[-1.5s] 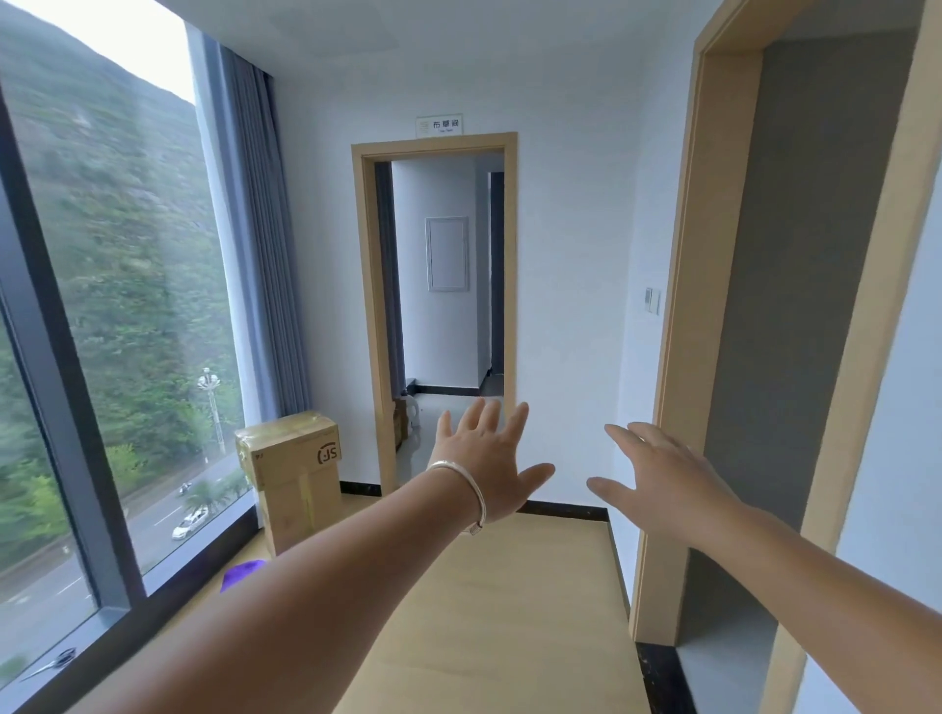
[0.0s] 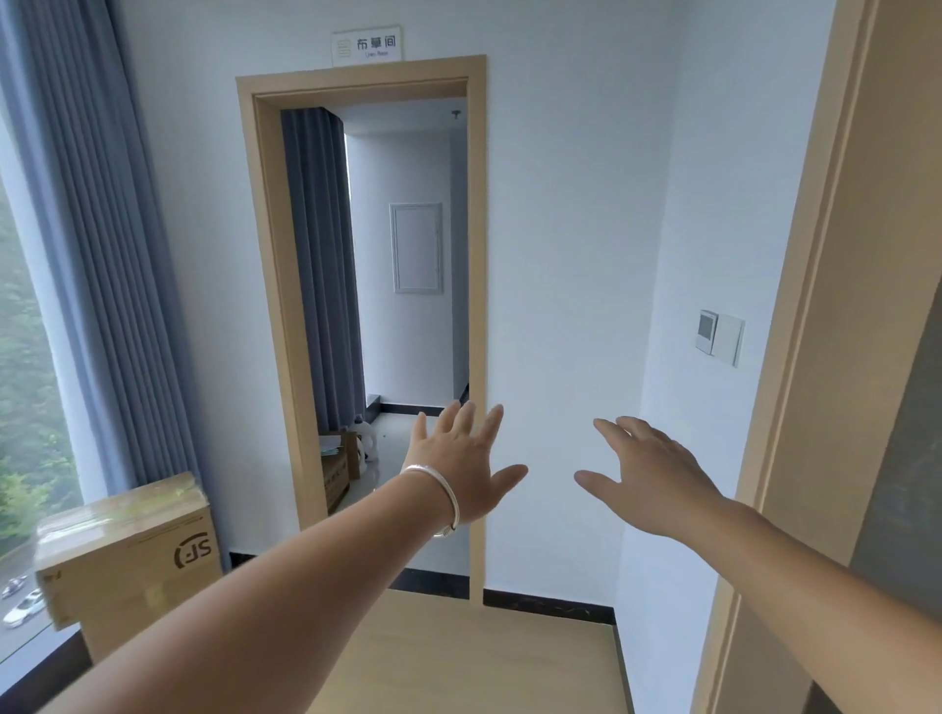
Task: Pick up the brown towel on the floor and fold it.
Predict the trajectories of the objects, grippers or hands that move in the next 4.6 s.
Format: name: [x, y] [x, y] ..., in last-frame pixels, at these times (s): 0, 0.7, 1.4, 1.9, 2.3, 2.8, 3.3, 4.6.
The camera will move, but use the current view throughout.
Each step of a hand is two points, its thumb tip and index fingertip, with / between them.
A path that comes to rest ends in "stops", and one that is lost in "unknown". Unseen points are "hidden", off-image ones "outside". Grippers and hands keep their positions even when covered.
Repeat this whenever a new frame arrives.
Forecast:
left hand: [523, 461]/[499, 398] [504, 364]/[492, 335] [334, 378]/[312, 359] [214, 461]/[175, 457] [141, 570]/[100, 586] outside outside outside
right hand: [578, 466]/[598, 415] [525, 372]/[540, 347] [352, 370]/[352, 354] [241, 435]/[227, 422] [176, 537]/[161, 529] outside outside outside

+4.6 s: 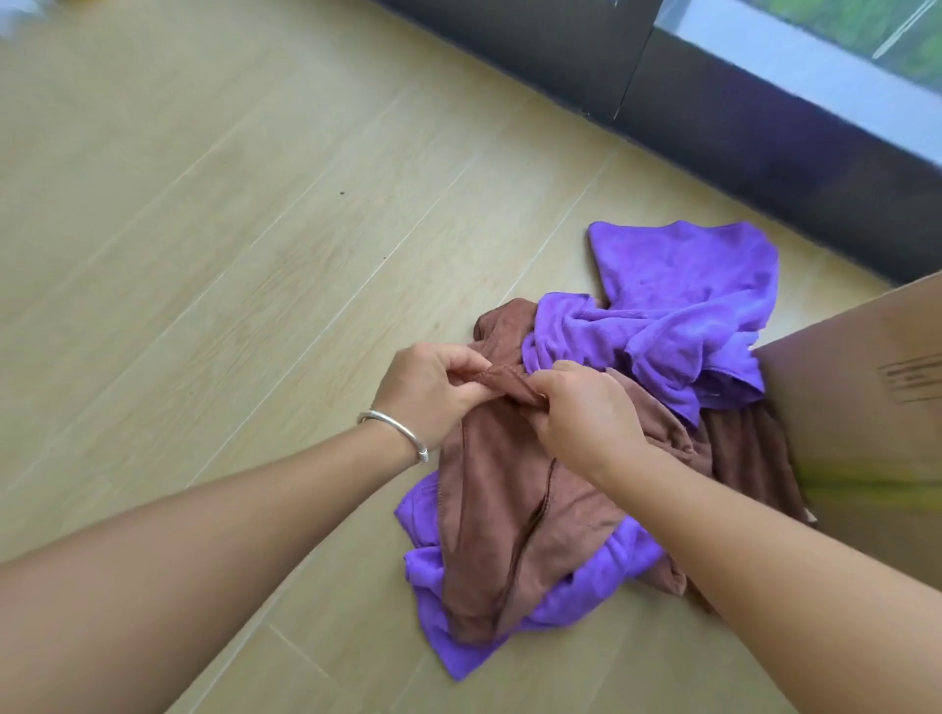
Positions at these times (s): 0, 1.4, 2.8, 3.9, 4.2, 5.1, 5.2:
brown towel: [515, 493] hidden hidden outside outside outside outside

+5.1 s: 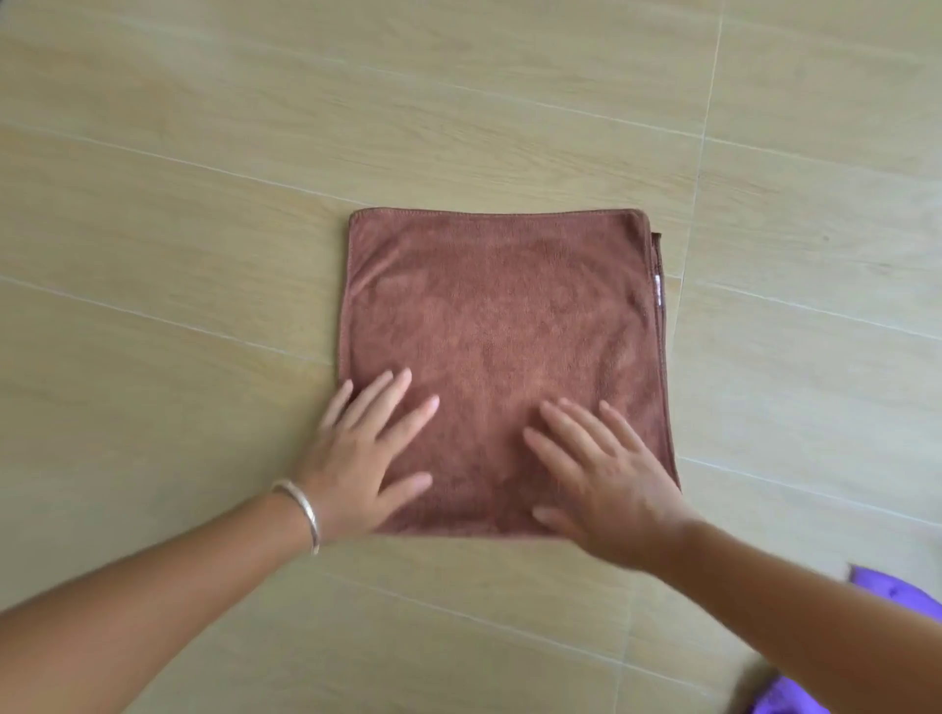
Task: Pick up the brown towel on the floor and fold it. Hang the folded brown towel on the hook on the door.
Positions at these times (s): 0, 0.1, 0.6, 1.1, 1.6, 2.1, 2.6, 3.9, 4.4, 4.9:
brown towel: [503, 368] [504, 369] [513, 331] hidden hidden hidden hidden hidden hidden hidden
left hand: [429, 475]/[433, 399] [422, 566]/[433, 479] [344, 458]/[401, 412] unknown
right hand: [535, 509]/[533, 430] [574, 578]/[563, 501] [712, 462]/[663, 438] unknown

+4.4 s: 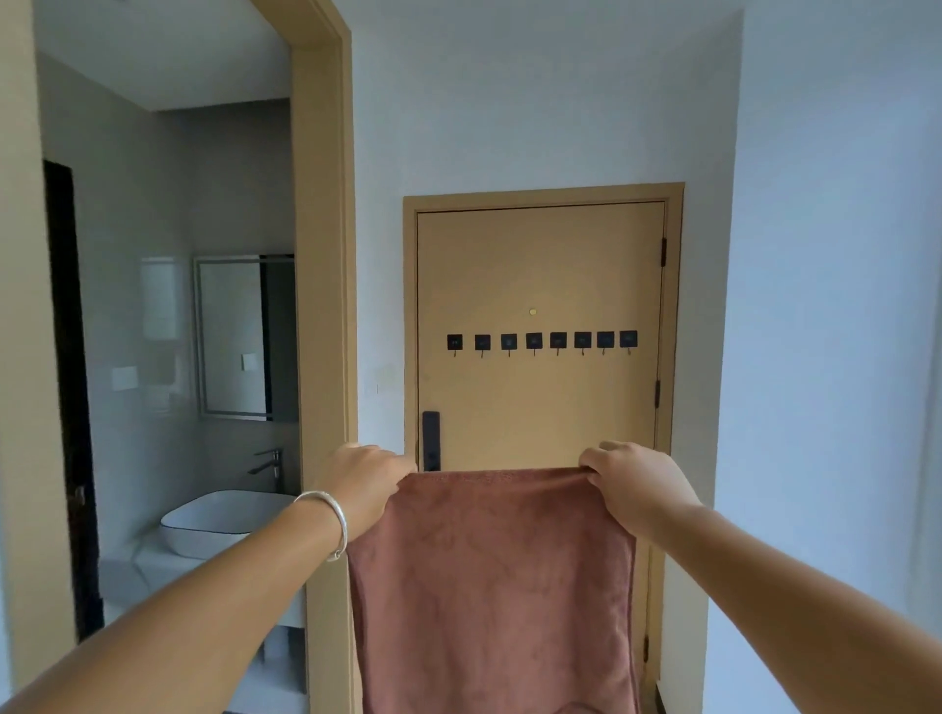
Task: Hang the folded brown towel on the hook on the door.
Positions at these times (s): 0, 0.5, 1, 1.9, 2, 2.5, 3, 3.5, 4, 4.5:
brown towel: [496, 592] [508, 486] [481, 449] [451, 405] [451, 395] [455, 382] [454, 380] [454, 386] stops
left hand: [393, 470]/[404, 472] [436, 411]/[438, 421] [423, 393]/[429, 400] [414, 365]/[423, 366] [414, 360]/[427, 356] [428, 358]/[442, 353] [444, 353]/[439, 352] [438, 360]/[445, 351] [442, 383]/[443, 377] [454, 359]/[454, 345]
right hand: [594, 462]/[582, 465] [571, 408]/[562, 413] [528, 389]/[522, 395] [486, 364]/[483, 369] [485, 359]/[481, 363] [477, 353]/[464, 352] [471, 349]/[456, 341] [470, 360]/[466, 356] [460, 380]/[455, 365] [468, 369]/[465, 361]

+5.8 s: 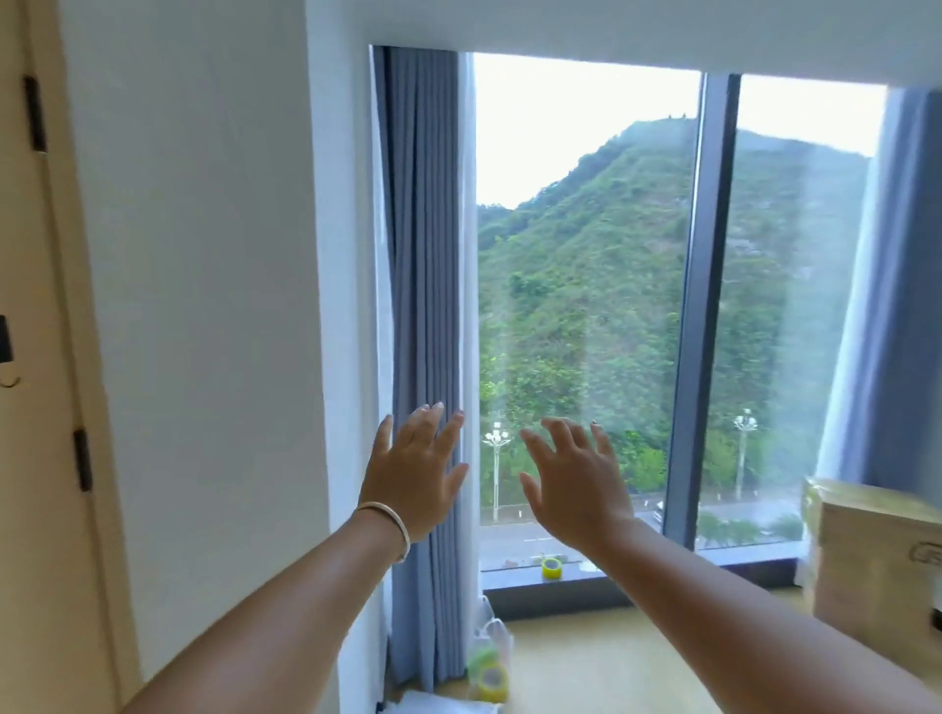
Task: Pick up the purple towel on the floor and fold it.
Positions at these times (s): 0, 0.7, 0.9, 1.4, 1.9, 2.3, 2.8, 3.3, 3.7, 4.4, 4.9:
left hand: [462, 467]/[455, 416] outside outside outside outside outside outside outside outside outside outside
right hand: [521, 474]/[524, 430] outside outside outside outside outside outside outside outside outside outside

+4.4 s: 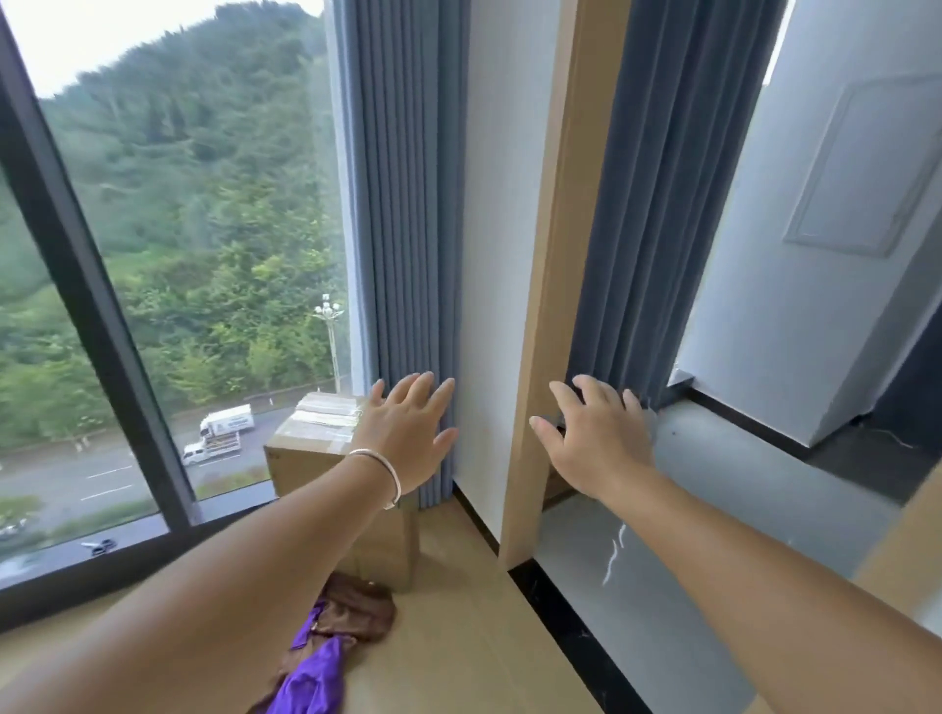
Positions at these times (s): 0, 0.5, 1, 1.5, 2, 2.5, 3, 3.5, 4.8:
purple towel: [312, 683] [312, 683] [312, 683] [312, 683] outside outside [246, 678] [144, 610] outside
left hand: [455, 425]/[450, 373] [275, 412]/[262, 379] [193, 517]/[176, 498] [235, 703]/[214, 700] outside outside [207, 648]/[201, 648] [111, 565]/[103, 559] outside
right hand: [538, 415]/[557, 382] [334, 392]/[341, 368] [248, 485]/[251, 466] [273, 650]/[270, 634] outside/[250, 713] outside [226, 639]/[227, 635] [114, 570]/[125, 567] outside

